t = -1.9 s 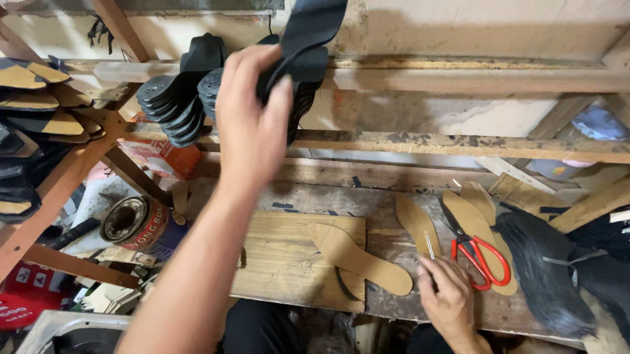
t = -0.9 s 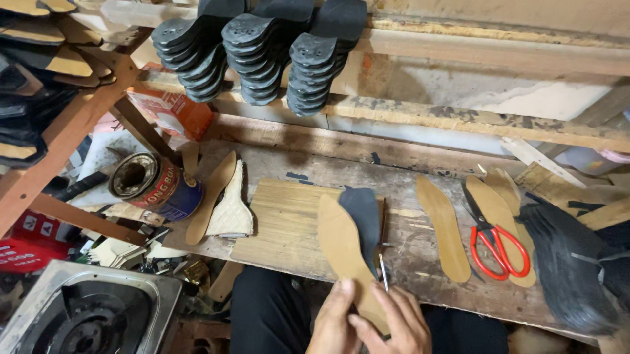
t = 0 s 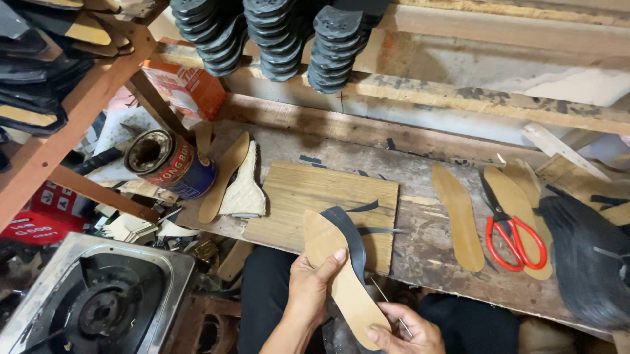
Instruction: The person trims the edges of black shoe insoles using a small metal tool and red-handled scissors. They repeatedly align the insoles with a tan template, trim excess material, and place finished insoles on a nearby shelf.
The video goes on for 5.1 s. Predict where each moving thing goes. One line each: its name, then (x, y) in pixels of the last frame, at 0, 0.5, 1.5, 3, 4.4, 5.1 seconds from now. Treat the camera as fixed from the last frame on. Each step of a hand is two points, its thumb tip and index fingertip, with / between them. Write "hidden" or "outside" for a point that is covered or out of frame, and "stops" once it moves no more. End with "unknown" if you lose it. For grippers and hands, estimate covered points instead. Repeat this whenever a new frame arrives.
tan cardboard insole template: (345, 280) (336, 272) (338, 277) (329, 279) (314, 216) (310, 196)
single curved black insole: (350, 244) (333, 233) (311, 227) (304, 225) (390, 126) (401, 8)
thin metal tool: (386, 300) (383, 298) (378, 293) (371, 297) (464, 182) hidden
left hand: (341, 253)/(340, 242) (323, 250)/(320, 235) (330, 253)/(323, 238) (319, 250)/(315, 236) (287, 176)/(291, 173) (314, 185)/(314, 179)
right hand: (374, 332)/(375, 309) (374, 324)/(373, 310) (376, 337)/(372, 304) (370, 338)/(365, 307) (440, 205)/(443, 176) (371, 7)/(375, 22)

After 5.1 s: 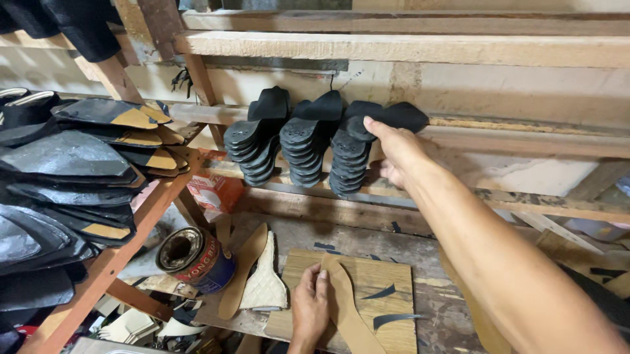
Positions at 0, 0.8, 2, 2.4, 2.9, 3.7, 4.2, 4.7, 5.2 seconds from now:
tan cardboard insole template: (346, 307) (346, 307) (346, 307) (346, 307) (346, 307) (346, 307) (346, 307) (346, 307) (362, 301)
single curved black insole: (389, 120) (432, 107) (396, 343) hidden hidden hidden hidden hidden hidden
stack of curved black insoles: (351, 152) (388, 149) (375, 345) (381, 342) (384, 343) (381, 350) (370, 352) outside outside
smaller stack of curved black insoles: hidden hidden hidden hidden hidden (423, 329) (446, 297) (458, 309) (458, 309)
thin metal tool: hidden hidden (449, 333) (458, 334) (458, 330) (477, 323) hidden hidden hidden
left hand: (326, 270)/(324, 264) (326, 264)/(323, 255) (347, 333)/(377, 318) (359, 332)/(372, 311) (352, 331)/(381, 313) (341, 327)/(369, 308) (350, 337)/(380, 325) (286, 343)/(317, 323) (277, 347)/(302, 325)
right hand: (366, 120)/(369, 129) (395, 118)/(395, 112) outside/(428, 336) outside/(427, 334) outside/(428, 333) outside/(441, 328) (449, 344)/(470, 298) outside/(393, 325) (401, 345)/(397, 323)

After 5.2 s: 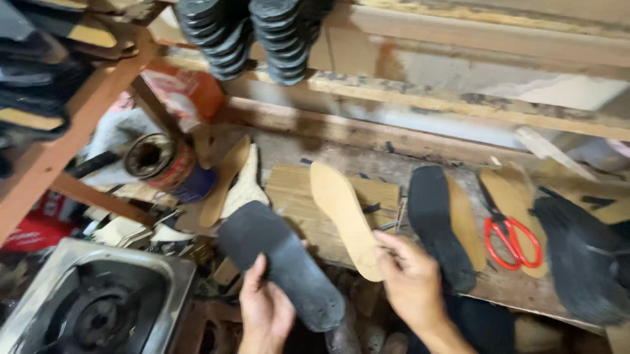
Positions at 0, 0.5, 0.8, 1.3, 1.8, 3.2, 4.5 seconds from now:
tan cardboard insole template: (346, 218) (317, 260) (315, 262) (318, 263) (324, 266) (331, 272) (351, 225)
stack of curved black insoles: (281, 265) (288, 254) (290, 256) (294, 264) (301, 264) (324, 254) (286, 291)
smaller stack of curved black insoles: (439, 226) (439, 226) (439, 226) (439, 226) (439, 226) (439, 226) (426, 210)
thin metal tool: hidden (373, 263) (364, 265) (360, 270) (368, 269) (391, 273) (436, 227)
left hand: (261, 254)/(286, 237) (309, 254)/(311, 238) (308, 253)/(321, 238) (306, 251)/(314, 237) (313, 248)/(293, 233) (315, 250)/(307, 227) (287, 285)/(282, 265)
right hand: (379, 257)/(377, 239) (357, 300)/(356, 276) (352, 310)/(347, 279) (360, 307)/(349, 298) (367, 311)/(356, 297) (387, 307)/(378, 285) (402, 248)/(418, 229)

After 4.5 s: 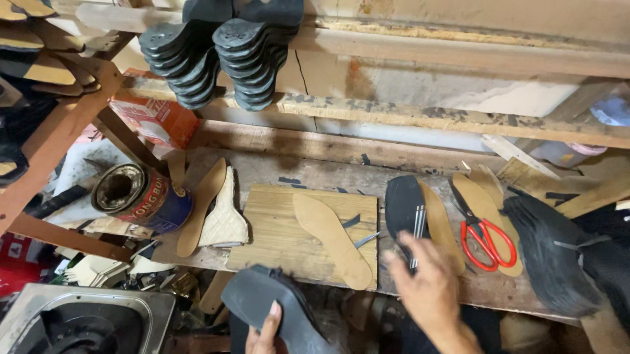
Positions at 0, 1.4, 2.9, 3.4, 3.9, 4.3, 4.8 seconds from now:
stack of curved black insoles: (276, 313) (329, 228) (317, 60) (312, 54) stops
thin metal tool: (417, 234) (360, 218) hidden (568, 196) (565, 235) (564, 229) (573, 232)
stack of flat black soles: (549, 256) (549, 256) (549, 256) (549, 256) (528, 235) (521, 235) (523, 238)
left hand: (276, 306)/(269, 286) (332, 231)/(303, 200) (313, 221)/(303, 206) (299, 227)/(297, 217) (290, 226)/(289, 215) (291, 224)/(289, 215) (295, 224)/(292, 216)
right hand: (387, 258)/(401, 237) (335, 254)/(352, 210) (337, 21)/(343, 30) (530, 220)/(534, 199) (508, 268)/(546, 236) (508, 275)/(547, 233) (519, 275)/(557, 231)

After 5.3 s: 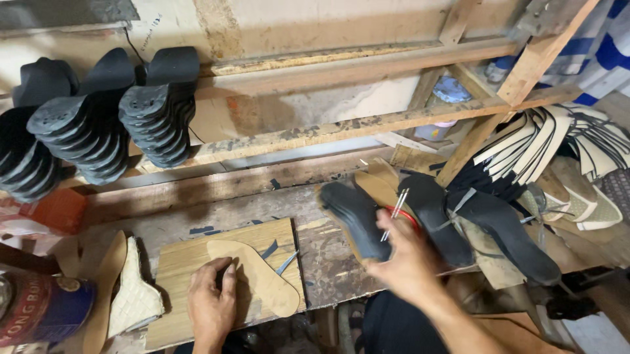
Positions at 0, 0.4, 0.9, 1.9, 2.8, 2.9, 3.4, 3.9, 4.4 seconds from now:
tan cardboard insole template: (258, 276) (258, 276) (258, 276) (235, 308) (286, 291) (289, 291) (269, 293) (272, 307) (268, 321)
thin metal tool: (396, 213) hidden hidden (321, 266) (319, 249) (320, 248) (331, 274) (330, 289) (333, 301)
stack of flat black soles: (356, 220) (332, 232) (345, 245) stops
single flat black sole: hidden hidden (260, 290) (270, 301) (258, 274) (268, 264) (248, 263) (250, 276) (246, 286)
left hand: (231, 268)/(226, 261) (234, 268)/(231, 260) (238, 278)/(241, 268) (232, 301)/(237, 285) (259, 283)/(264, 266) (253, 284)/(269, 271) (256, 276)/(250, 267) (266, 286)/(256, 280) (264, 298)/(254, 289)
right hand: (366, 262)/(383, 209) (338, 269)/(352, 221) (295, 299)/(283, 279) (312, 313)/(300, 281) (308, 287)/(307, 271) (309, 286)/(311, 267) (327, 317)/(319, 306) (324, 346)/(318, 329) (331, 351)/(324, 341)

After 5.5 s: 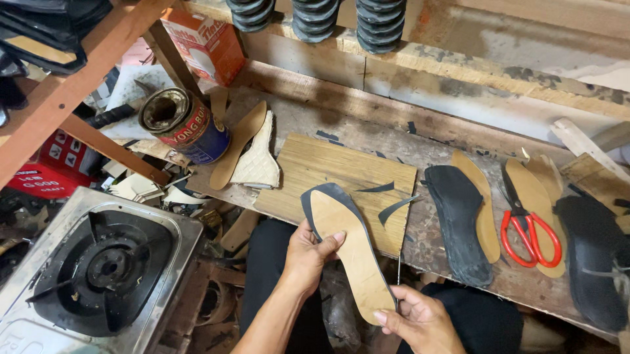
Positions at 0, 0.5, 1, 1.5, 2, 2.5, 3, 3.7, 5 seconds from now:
tan cardboard insole template: (354, 254) (353, 253) (352, 255) (352, 256) (351, 259) (364, 279) (371, 285) (373, 287) (364, 283)
thin metal tool: (399, 275) (398, 274) (395, 276) (395, 277) (392, 282) (388, 276) (382, 267) (378, 245) (387, 241)
single flat black sole: (331, 216) (331, 215) (330, 215) (331, 216) (331, 217) (358, 236) (368, 246) (368, 248) (361, 244)
left hand: (343, 233)/(337, 219) (336, 228)/(336, 218) (338, 231)/(336, 219) (338, 232)/(336, 219) (337, 232)/(336, 221) (357, 255)/(359, 248) (366, 271)/(372, 259) (370, 274)/(373, 266) (361, 267)/(366, 256)
right hand: (379, 316)/(376, 294) (382, 314)/(376, 292) (383, 315)/(376, 290) (381, 314)/(373, 290) (378, 322)/(371, 297) (417, 285)/(410, 258) (384, 275)/(382, 262) (383, 254)/(383, 242) (404, 251)/(401, 241)

